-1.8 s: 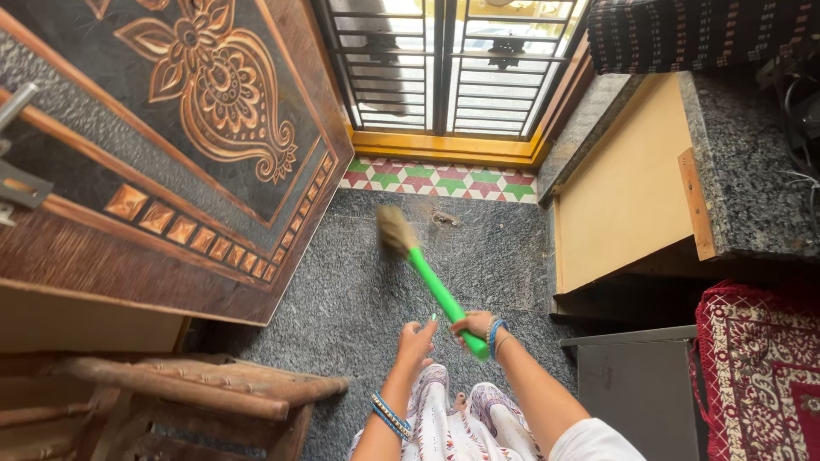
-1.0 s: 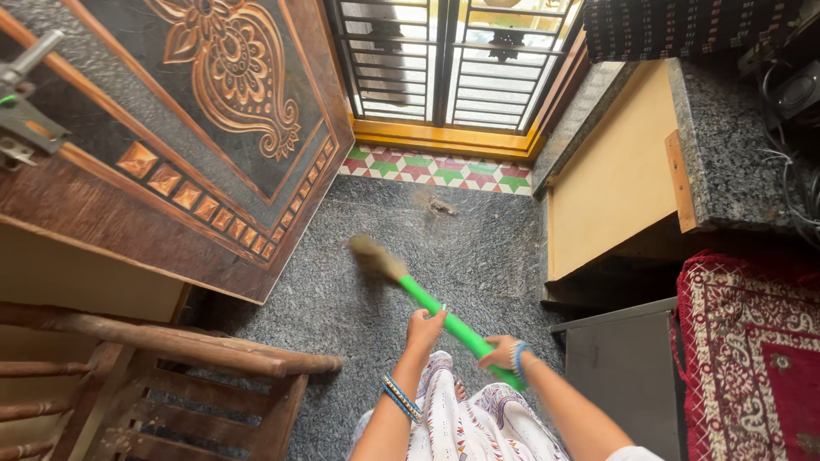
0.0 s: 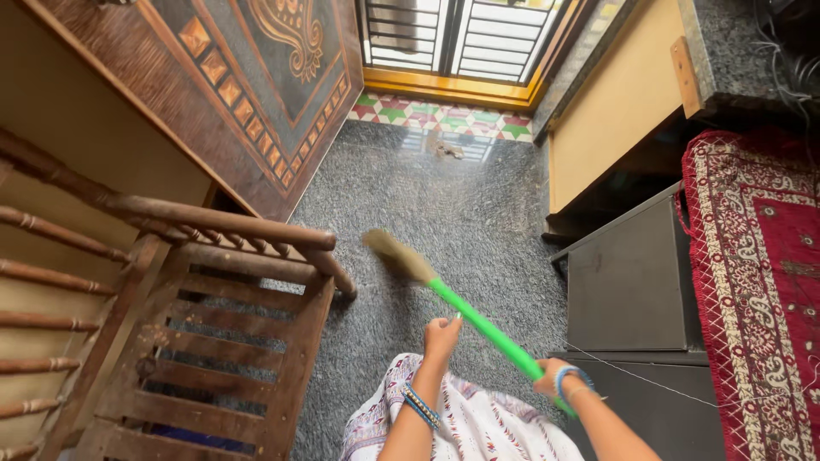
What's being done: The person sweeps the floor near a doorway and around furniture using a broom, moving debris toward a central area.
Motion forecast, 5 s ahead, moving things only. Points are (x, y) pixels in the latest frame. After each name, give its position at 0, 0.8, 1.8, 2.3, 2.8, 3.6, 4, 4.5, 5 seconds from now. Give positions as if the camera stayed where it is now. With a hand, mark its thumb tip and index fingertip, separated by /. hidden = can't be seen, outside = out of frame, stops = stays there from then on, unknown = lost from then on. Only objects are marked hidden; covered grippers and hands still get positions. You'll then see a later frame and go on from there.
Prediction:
grass broom with green handle: (461, 307) (477, 363) (488, 413) outside outside outside outside outside outside
left hand: (460, 317)/(449, 321) (520, 362)/(500, 360) outside outside outside outside outside outside outside
right hand: (535, 385)/(529, 368) (564, 438)/(550, 412) outside outside outside outside outside outside outside

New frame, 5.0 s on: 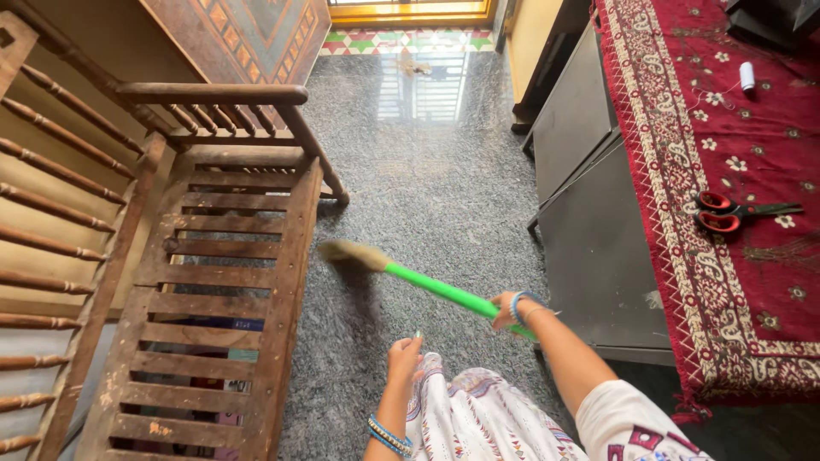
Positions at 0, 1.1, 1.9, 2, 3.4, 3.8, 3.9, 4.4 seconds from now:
grass broom with green handle: (422, 280) (459, 194) (388, 171) (404, 169) (457, 176) (409, 141) (398, 121) (386, 72)
left hand: (420, 336)/(413, 339) (394, 229)/(392, 236) (379, 210)/(377, 224) (391, 205)/(393, 224) (420, 182)/(425, 197) (376, 144)/(386, 161) (367, 127)/(375, 143) (355, 83)/(365, 98)
right hand: (496, 330)/(487, 310) (500, 258)/(508, 254) (380, 225)/(382, 228) (392, 227)/(389, 227) (426, 208)/(419, 210) (383, 171)/(372, 177) (372, 153)/(362, 160) (366, 111)/(361, 114)

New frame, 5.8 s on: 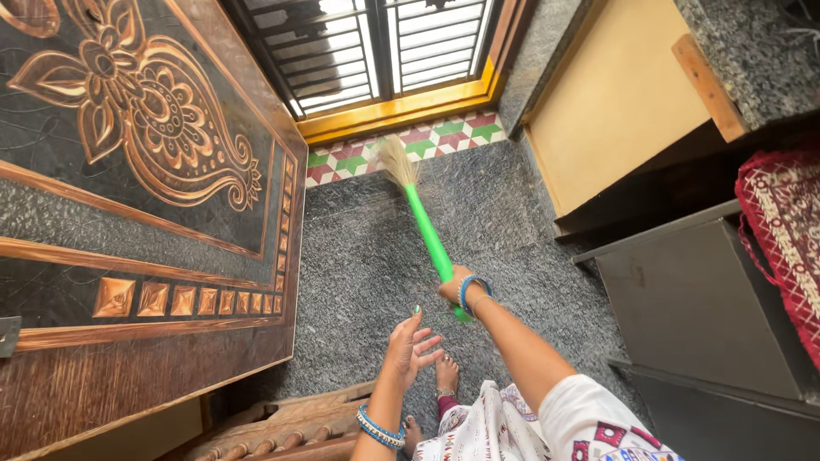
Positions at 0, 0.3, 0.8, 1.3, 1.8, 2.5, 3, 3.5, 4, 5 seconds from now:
grass broom with green handle: (425, 225) (445, 223) (490, 305) (428, 269) (507, 295) (527, 220) (496, 193) (490, 183) (519, 215) (575, 73)
left hand: (418, 313)/(418, 317) (422, 310)/(421, 314) (440, 332)/(443, 340) (402, 338)/(415, 345) (435, 342)/(433, 347) (430, 313)/(420, 316) (418, 305)/(406, 311) (410, 304)/(400, 312) (453, 285)/(448, 291) (548, 168)/(545, 179)
right hand: (442, 290)/(443, 283) (467, 293)/(470, 276) (449, 342)/(451, 344) (419, 324)/(423, 323) (488, 358)/(493, 354) (521, 278)/(524, 273) (519, 263)/(521, 251) (496, 242)/(500, 230) (565, 294)/(562, 271) (651, 52)/(647, 53)

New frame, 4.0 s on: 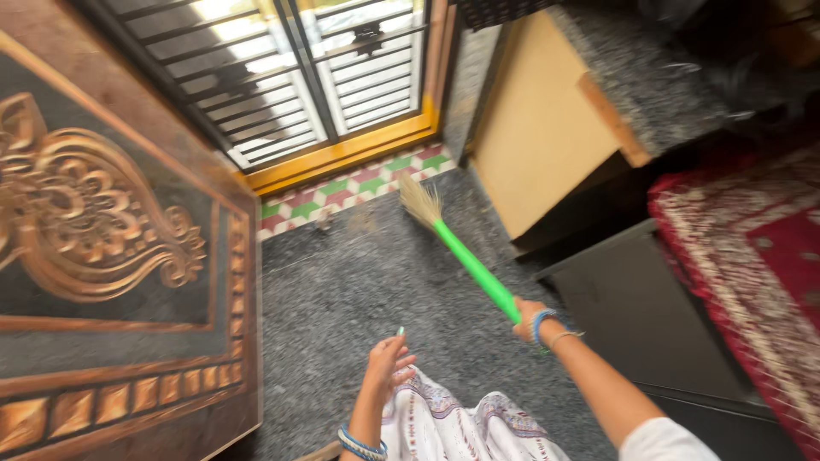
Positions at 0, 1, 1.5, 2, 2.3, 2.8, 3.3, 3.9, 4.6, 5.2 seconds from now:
grass broom with green handle: (463, 254) (488, 119) (484, 119) (481, 109) (485, 104) (485, 104) (485, 104) (485, 104) hidden hidden
left hand: (402, 337)/(401, 341) (483, 205)/(483, 214) (472, 203)/(472, 214) (465, 206)/(466, 216) (482, 206)/(483, 215) (484, 208)/(484, 217) (474, 205)/(473, 213) (526, 234)/(527, 238) outside outside
right hand: (517, 326)/(511, 303) (553, 94)/(550, 94) (551, 81)/(554, 79) (539, 74)/(536, 59) (532, 99)/(527, 84) (541, 96)/(543, 73) (531, 102)/(528, 62) (540, 224)/(556, 210) outside outside

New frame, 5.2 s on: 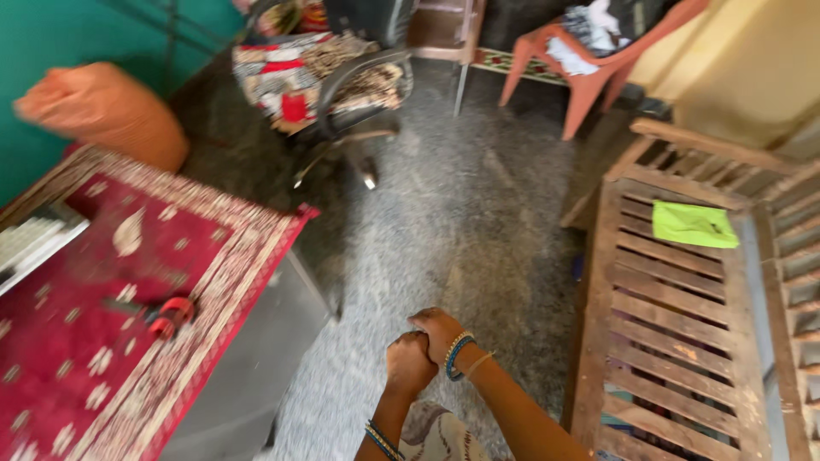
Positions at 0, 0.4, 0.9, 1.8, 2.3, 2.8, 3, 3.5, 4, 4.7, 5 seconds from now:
left hand: (431, 353)/(429, 346) (441, 265)/(436, 248) (479, 198)/(477, 193) (510, 97)/(510, 94) (510, 47)/(510, 44) (524, 12)/(527, 6) (526, 4)/outside outside outside outside outside
right hand: (425, 335)/(412, 318) (441, 261)/(445, 240) (474, 200)/(473, 191) (510, 106)/(509, 106) (513, 49)/(514, 51) (532, 10)/(526, 1) (533, 6)/outside outside outside outside outside

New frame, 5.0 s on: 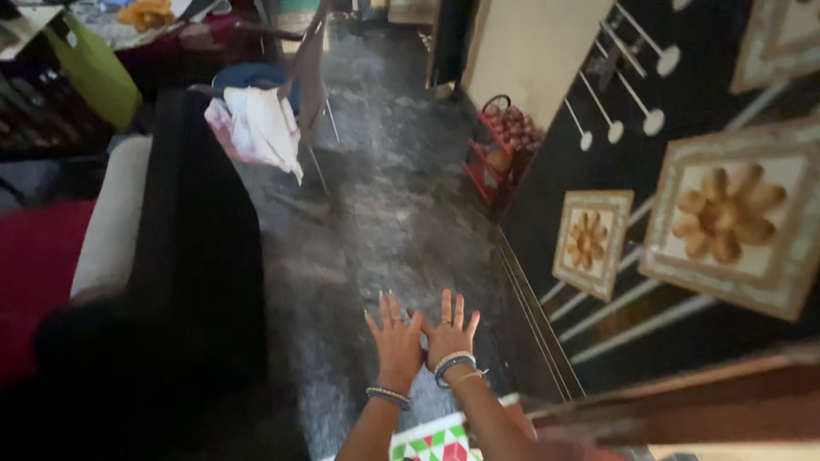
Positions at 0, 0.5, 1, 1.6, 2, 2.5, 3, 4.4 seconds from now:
left hand: (419, 338)/(415, 316) (399, 228)/(400, 216) (406, 137)/(405, 127) (378, 65)/(378, 57) (381, 39)/(381, 30) (383, 5)/outside outside outside
right hand: (420, 349)/(411, 311) (408, 239)/(403, 223) (410, 147)/(405, 136) (380, 70)/(378, 62) (381, 37)/(379, 30) (383, 5)/outside outside outside

